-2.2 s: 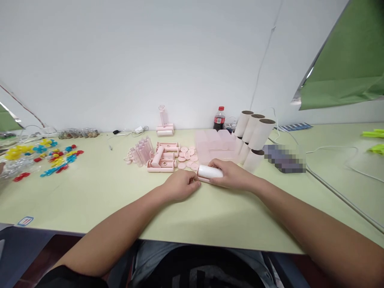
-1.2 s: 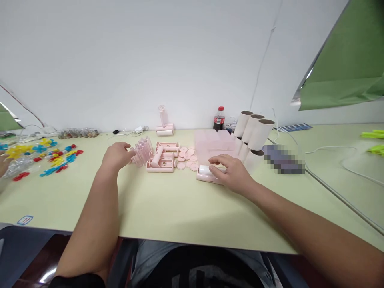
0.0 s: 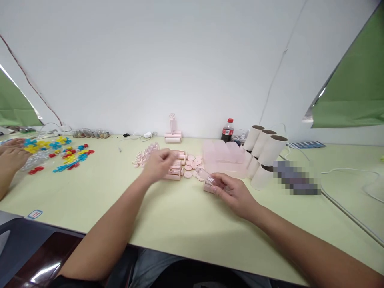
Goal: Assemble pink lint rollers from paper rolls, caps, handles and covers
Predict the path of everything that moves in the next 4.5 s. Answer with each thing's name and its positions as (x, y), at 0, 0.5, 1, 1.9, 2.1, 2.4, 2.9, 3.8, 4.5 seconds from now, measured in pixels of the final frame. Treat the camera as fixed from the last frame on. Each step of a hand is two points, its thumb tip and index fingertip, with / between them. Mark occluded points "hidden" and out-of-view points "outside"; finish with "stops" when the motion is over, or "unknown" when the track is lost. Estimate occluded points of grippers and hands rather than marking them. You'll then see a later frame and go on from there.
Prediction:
clear pink roller handle: (205, 176) (219, 173) (224, 171) (220, 182) (221, 182) (221, 183) (213, 180) (211, 185) (212, 184)
small pink end cap with hanging loop: hidden hidden (135, 146) (196, 177) (197, 178) (196, 179) stops
left hand: (178, 157)/(173, 164) (145, 163)/(140, 164) (135, 146)/(133, 150) (202, 181)/(191, 178) (203, 181)/(195, 179) (203, 185)/(205, 181) (202, 185)/(203, 181) (201, 188)/(205, 184) (201, 187)/(202, 177)
right hand: (212, 186)/(208, 180) (216, 181)/(219, 180) (221, 174)/(224, 174) (222, 186)/(210, 177) (224, 185)/(210, 178) (221, 188)/(209, 179) (219, 179)/(213, 178) (213, 188)/(207, 183) (214, 188)/(208, 182)

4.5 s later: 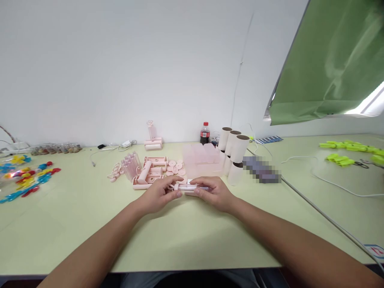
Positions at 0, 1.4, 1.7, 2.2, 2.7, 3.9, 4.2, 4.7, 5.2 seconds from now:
left hand: (182, 192)/(183, 182) (184, 195)/(181, 193) (184, 195)/(180, 194) (183, 196)/(177, 196) (185, 200)/(177, 199) stops

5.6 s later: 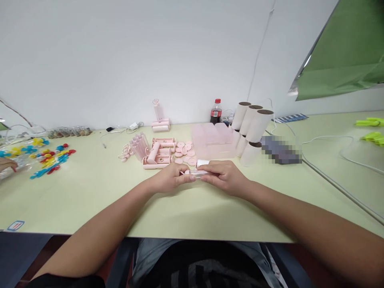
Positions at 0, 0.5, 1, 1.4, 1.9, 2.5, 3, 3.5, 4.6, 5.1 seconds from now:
pink roller head with white paper roll: (205, 166) (205, 166) (205, 166) (211, 175) (217, 159) (219, 159) (219, 158) (218, 158) (214, 161) (217, 158)
clear pink roller handle: (200, 173) (203, 169) (196, 160) (195, 166) (194, 162) (200, 167) (200, 167) (199, 167) (195, 168) (195, 166)
left hand: (198, 178)/(185, 181) (200, 177)/(196, 172) (188, 169)/(187, 165) (191, 175)/(194, 165) (194, 175)/(194, 165) (197, 178)/(199, 166) (196, 177)/(200, 167) (196, 177)/(198, 167) (193, 175)/(194, 166) (194, 174)/(194, 164)
right hand: (202, 177)/(196, 171) (201, 176)/(198, 167) (210, 162)/(207, 154) (207, 179)/(201, 166) (213, 157)/(207, 153) (218, 156)/(212, 147) (218, 156)/(212, 146) (216, 157)/(213, 146) (210, 160)/(211, 151) (214, 154)/(214, 147)

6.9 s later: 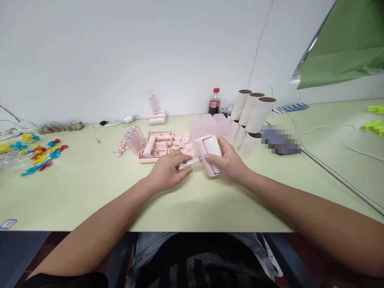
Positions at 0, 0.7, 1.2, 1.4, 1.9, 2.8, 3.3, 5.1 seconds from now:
pink roller head with white paper roll: (210, 155) (209, 150) (211, 146) (212, 147) (211, 148) (231, 126) (220, 126) (216, 126)
clear pink roller handle: (190, 163) (190, 159) (191, 157) (191, 158) (191, 158) (211, 148) (220, 150) (219, 150)
small pink end cap with hanging loop: hidden hidden hidden hidden hidden (201, 164) (219, 166) (223, 169)
right hand: (205, 156)/(206, 145) (211, 144)/(214, 134) (203, 164)/(200, 153) (202, 165)/(198, 155) (203, 164)/(200, 152) (216, 141)/(212, 144) (210, 144)/(217, 141) (216, 142)/(212, 145)

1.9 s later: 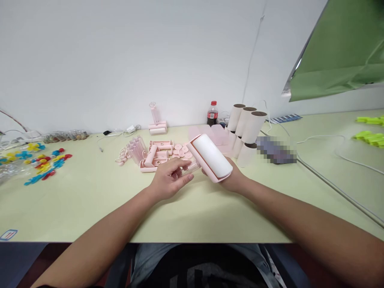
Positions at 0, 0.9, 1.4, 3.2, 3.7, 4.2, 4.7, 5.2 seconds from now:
pink roller head with white paper roll: (210, 158) (228, 138) (218, 137) (214, 137) (202, 152) (193, 158) (192, 160) (192, 161)
clear pink roller handle: (191, 167) (210, 158) (218, 160) (217, 159) (215, 162) (212, 164) (210, 167) (210, 167)
small pink end cap with hanging loop: hidden (201, 173) (218, 175) (222, 178) hidden hidden hidden hidden
translucent pink roller cover: hidden hidden hidden hidden (181, 134) (175, 154) (179, 158) (180, 158)
right hand: (202, 173)/(200, 161) (214, 151)/(211, 154) (209, 154)/(216, 151) (214, 152)/(211, 155) (205, 163)/(204, 159) (204, 165)/(201, 161) (202, 166)/(200, 162) (202, 167)/(199, 164)

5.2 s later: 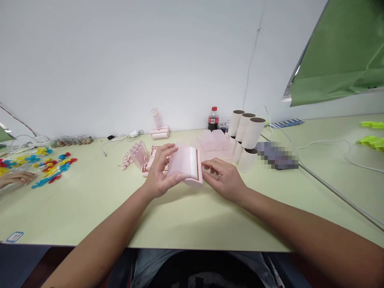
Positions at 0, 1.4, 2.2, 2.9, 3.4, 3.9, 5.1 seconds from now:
pink roller head with white paper roll: (193, 166) (191, 168) (174, 158) (175, 159) (174, 157) (169, 154) (160, 139)
clear pink roller handle: (211, 172) (209, 174) (200, 165) (199, 161) (199, 161) (189, 140) (158, 126)
small pink end cap with hanging loop: hidden hidden (218, 166) (216, 160) (216, 159) (206, 124) (156, 115)
translucent pink roller cover: (181, 163) (185, 167) (168, 162) (169, 163) (168, 162) (163, 161) (160, 142)
left hand: (181, 176)/(178, 150) (191, 188)/(189, 153) (182, 170)/(173, 153) (183, 171)/(171, 151) (182, 168)/(171, 152) (178, 157)/(174, 149) (202, 181)/(201, 178)
right hand: (202, 172)/(200, 169) (202, 175)/(198, 171) (218, 154)/(209, 157) (222, 149)/(215, 165) (221, 150)/(214, 163) (199, 126)/(198, 134) (156, 122)/(158, 126)

